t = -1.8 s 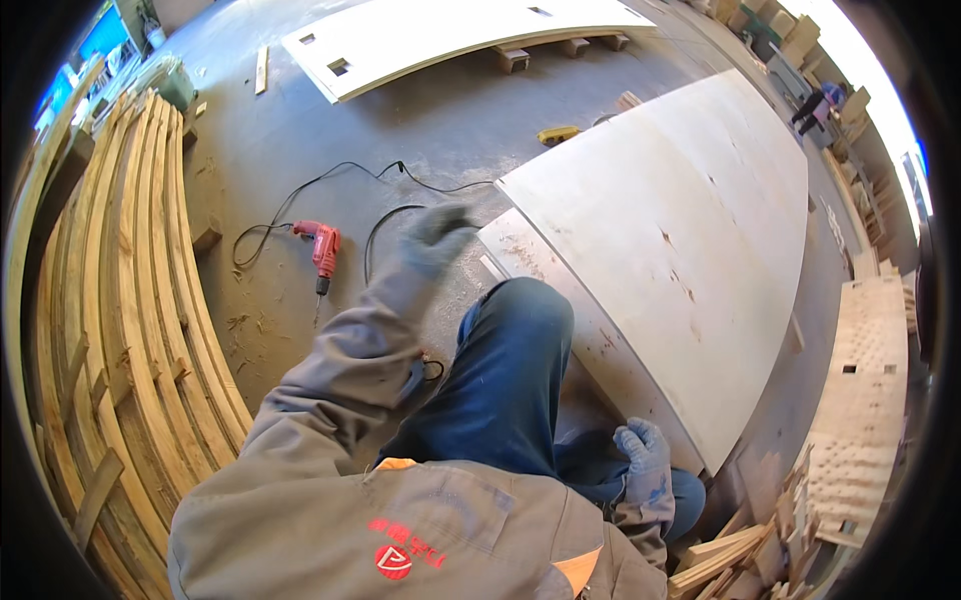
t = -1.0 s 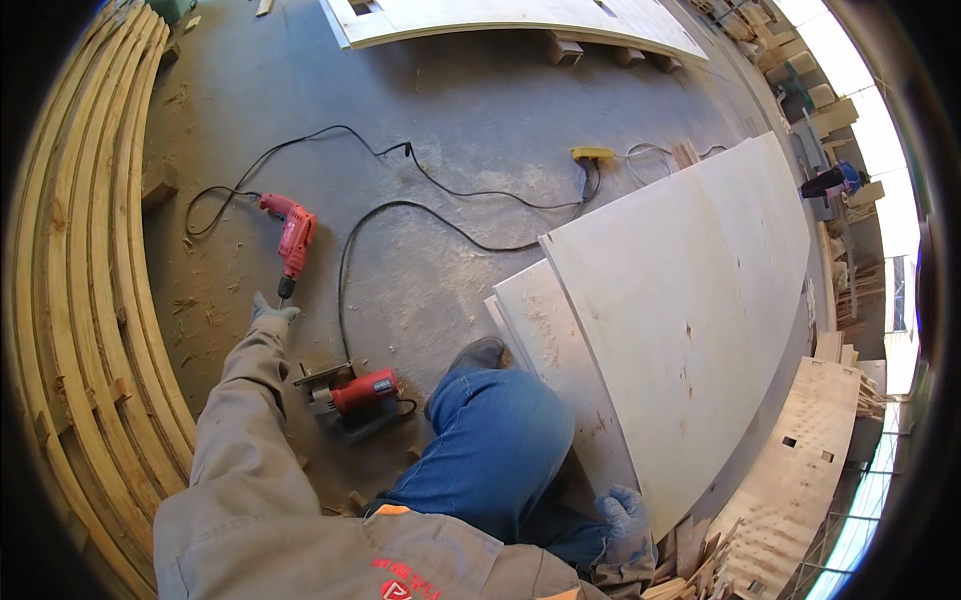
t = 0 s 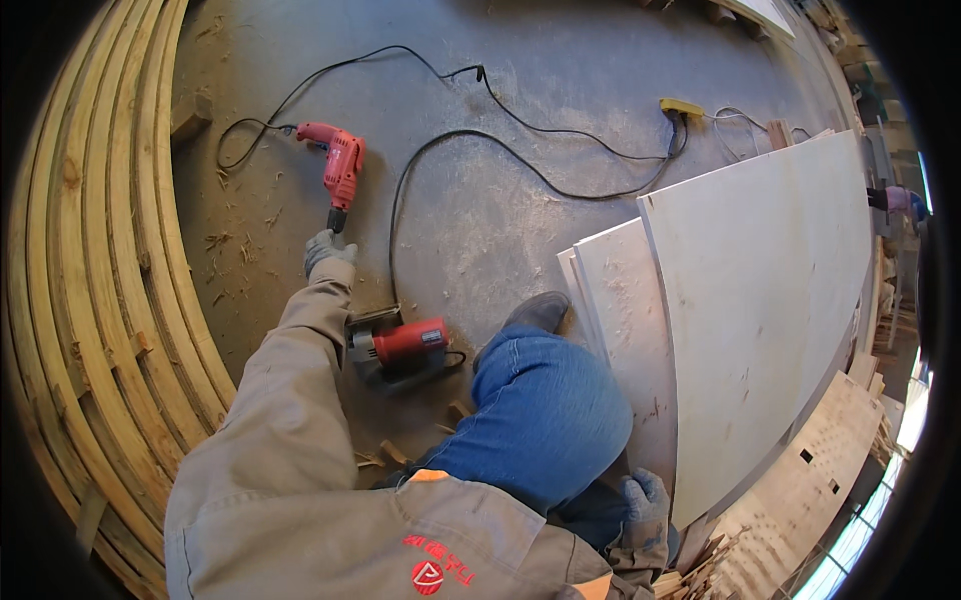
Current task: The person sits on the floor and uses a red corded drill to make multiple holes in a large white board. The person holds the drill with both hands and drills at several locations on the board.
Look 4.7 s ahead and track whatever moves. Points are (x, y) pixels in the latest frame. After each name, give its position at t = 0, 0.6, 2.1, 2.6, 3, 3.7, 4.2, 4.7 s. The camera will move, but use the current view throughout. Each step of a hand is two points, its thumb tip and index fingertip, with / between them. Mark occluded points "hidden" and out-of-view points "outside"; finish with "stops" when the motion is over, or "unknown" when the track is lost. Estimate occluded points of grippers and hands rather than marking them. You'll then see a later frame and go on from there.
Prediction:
red corded drill: (342, 162) (342, 162) (342, 162) (348, 168) (334, 177) (341, 172) (475, 214) (806, 484)
black power cord of the circular saw: (455, 133) (469, 132) (431, 189) (458, 151) (445, 163) (455, 148) stops
left hand: (355, 251)/(332, 235) (391, 263)/(378, 256) (328, 251)/(321, 252) (370, 239)/(369, 229) (344, 208)/(335, 205) (394, 186)/(399, 193) (448, 212)/(455, 225) (607, 454)/(597, 451)
right hand: (632, 485)/(636, 474) (614, 485)/(620, 475) (601, 471)/(605, 460) (599, 475)/(605, 463) (598, 471)/(604, 459) (596, 474)/(602, 462) (606, 478)/(612, 466) (668, 511)/(689, 483)

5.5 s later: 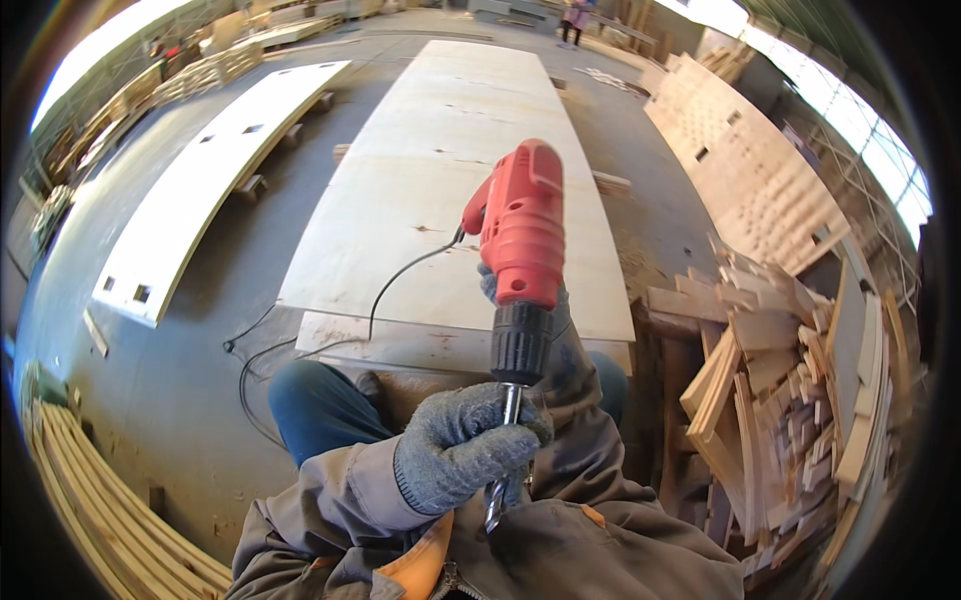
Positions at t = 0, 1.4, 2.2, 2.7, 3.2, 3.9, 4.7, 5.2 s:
red corded drill: (524, 232) (536, 314) (531, 368) (485, 352) (509, 334) (533, 341) (531, 341) (518, 340)
left hand: (523, 441)/(542, 431) (597, 372)/(595, 345) (538, 379)/(543, 376) (502, 359)/(517, 358) (485, 338)/(519, 347) (514, 342)/(545, 346) (509, 302)/(525, 313) (494, 304)/(516, 312)
right hand: (539, 233)/(497, 239) (552, 327)/(550, 307) (567, 345)/(537, 325) (553, 374)/(526, 348) (509, 418)/(526, 366) (530, 410)/(546, 366) (532, 412)/(540, 387) (523, 422)/(528, 398)

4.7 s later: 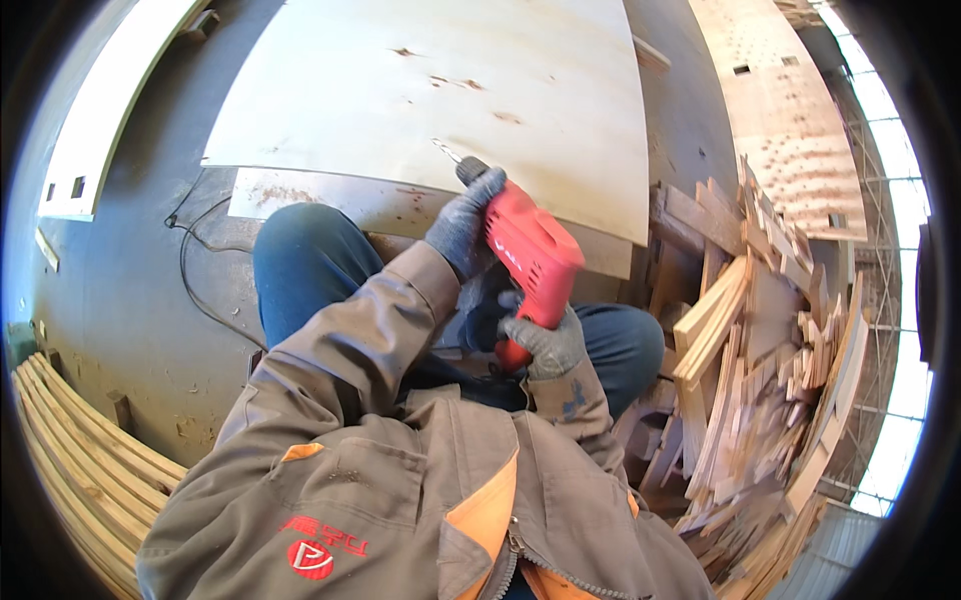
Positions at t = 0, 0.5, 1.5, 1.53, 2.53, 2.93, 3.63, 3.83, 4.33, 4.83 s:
red corded drill: (530, 247) (516, 244) (542, 248) (547, 245) (652, 211) (646, 211) (652, 203) (661, 174) (644, 98) (625, 80)
left hand: (497, 172)/(515, 188) (477, 174)/(504, 186) (513, 188)/(544, 208) (520, 186)/(549, 205) (633, 173)/(646, 198) (627, 176)/(639, 199) (625, 174)/(638, 196) (616, 166)/(618, 189) (593, 55)/(591, 51) (610, 39)/(618, 54)
right hand: (509, 329)/(520, 290) (495, 337)/(504, 302) (517, 334)/(532, 296) (523, 330)/(539, 293) (654, 282)/(661, 259) (651, 276)/(655, 253) (657, 264)/(661, 245) (679, 222)/(674, 212) (645, 117)/(654, 131) (654, 88)/(655, 107)

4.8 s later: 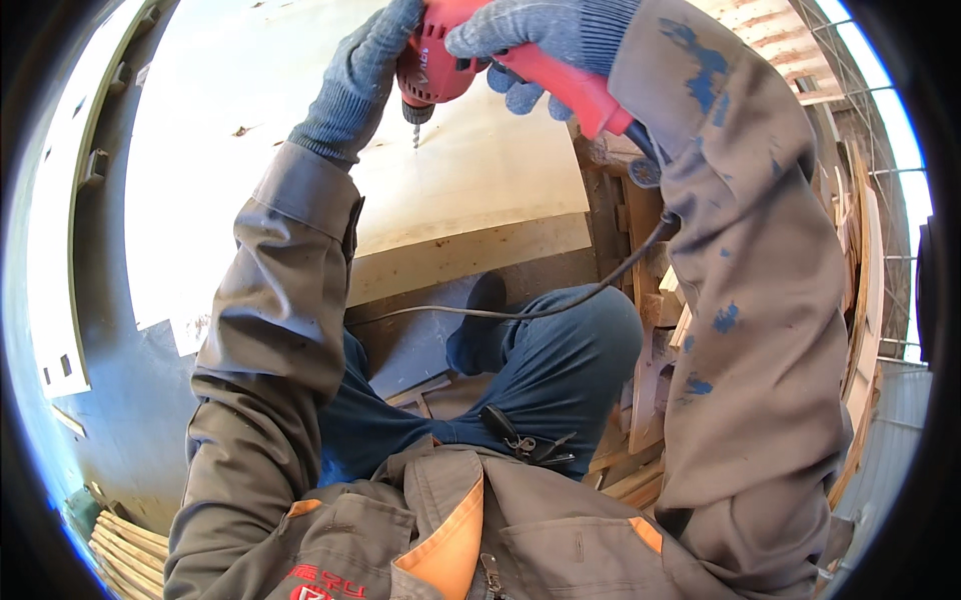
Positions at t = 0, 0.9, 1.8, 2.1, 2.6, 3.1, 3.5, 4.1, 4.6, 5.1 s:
red corded drill: (453, 48) (486, 44) (477, 39) (475, 44) (467, 49) (460, 50) (473, 50) stops
left hand: (411, 3)/(452, 9) (424, 2)/(471, 11) (482, 101)/(460, 41) (487, 104)/(461, 38) (471, 107)/(447, 50) (476, 106)/(454, 53) (481, 113)/(459, 52) (479, 112)/(456, 55) (476, 105)/(457, 57) (468, 101)/(453, 58)
right hand: (477, 47)/(509, 68) (491, 70)/(527, 80) (480, 55)/(528, 89) (481, 64)/(533, 96) (468, 68)/(526, 101) (475, 80)/(520, 92) (477, 91)/(519, 92) (474, 87)/(519, 86) (475, 84)/(519, 92) (472, 91)/(515, 95)

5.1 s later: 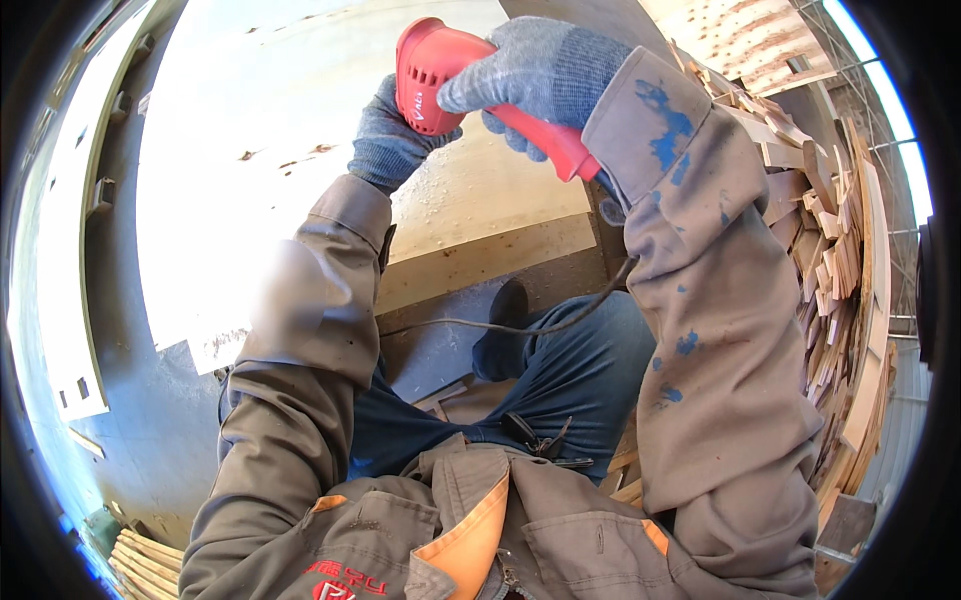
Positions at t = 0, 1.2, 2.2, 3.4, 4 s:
red corded drill: (444, 72) (428, 107) (440, 83) (510, 108) (494, 84)
left hand: (445, 116)/(427, 75) (409, 114)/(425, 98) (451, 143)/(433, 82) (489, 178)/(476, 108) (457, 162)/(446, 80)
right hand: (441, 111)/(485, 107) (435, 146)/(468, 140) (454, 107)/(490, 110) (540, 160)/(558, 145) (520, 117)/(541, 112)

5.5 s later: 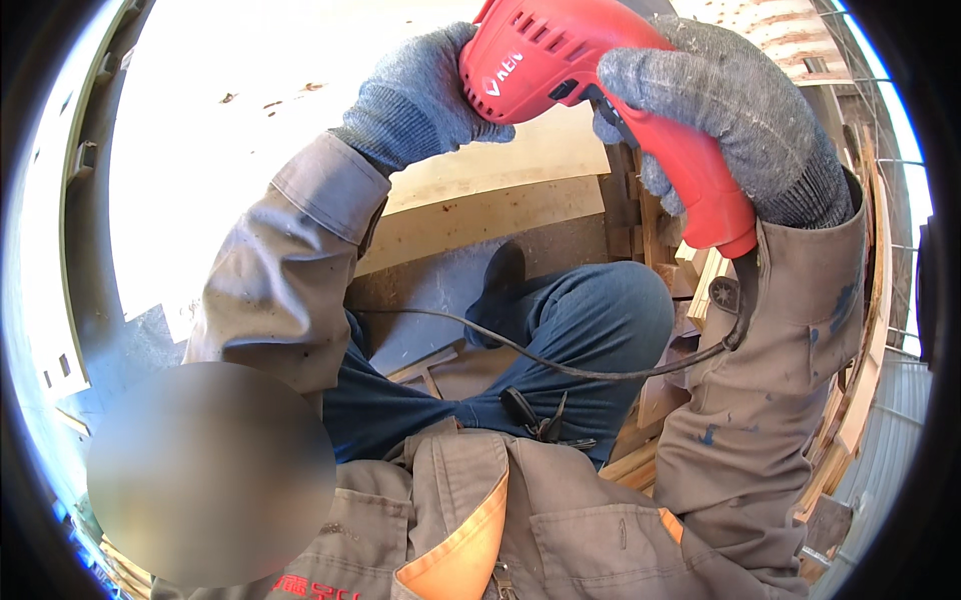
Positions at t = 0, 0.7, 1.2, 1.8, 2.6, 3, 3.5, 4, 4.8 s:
red corded drill: (556, 55) (541, 58) (509, 55) (452, 54) (460, 64) (453, 62) (501, 70) (511, 109) (577, 52)
left hand: (518, 139)/(514, 54) (511, 139)/(506, 58) (496, 124)/(478, 62) (459, 105)/(447, 52) (425, 65)/(451, 52) (441, 76)/(453, 53) (461, 81)/(478, 62) (446, 83)/(481, 80) (532, 110)/(520, 46)
right hand: (630, 72)/(601, 67) (609, 67)/(595, 90) (538, 56)/(562, 93) (470, 72)/(543, 110) (490, 117)/(565, 131) (495, 131)/(504, 91) (531, 133)/(568, 127) (539, 173)/(552, 141) (686, 131)/(643, 79)

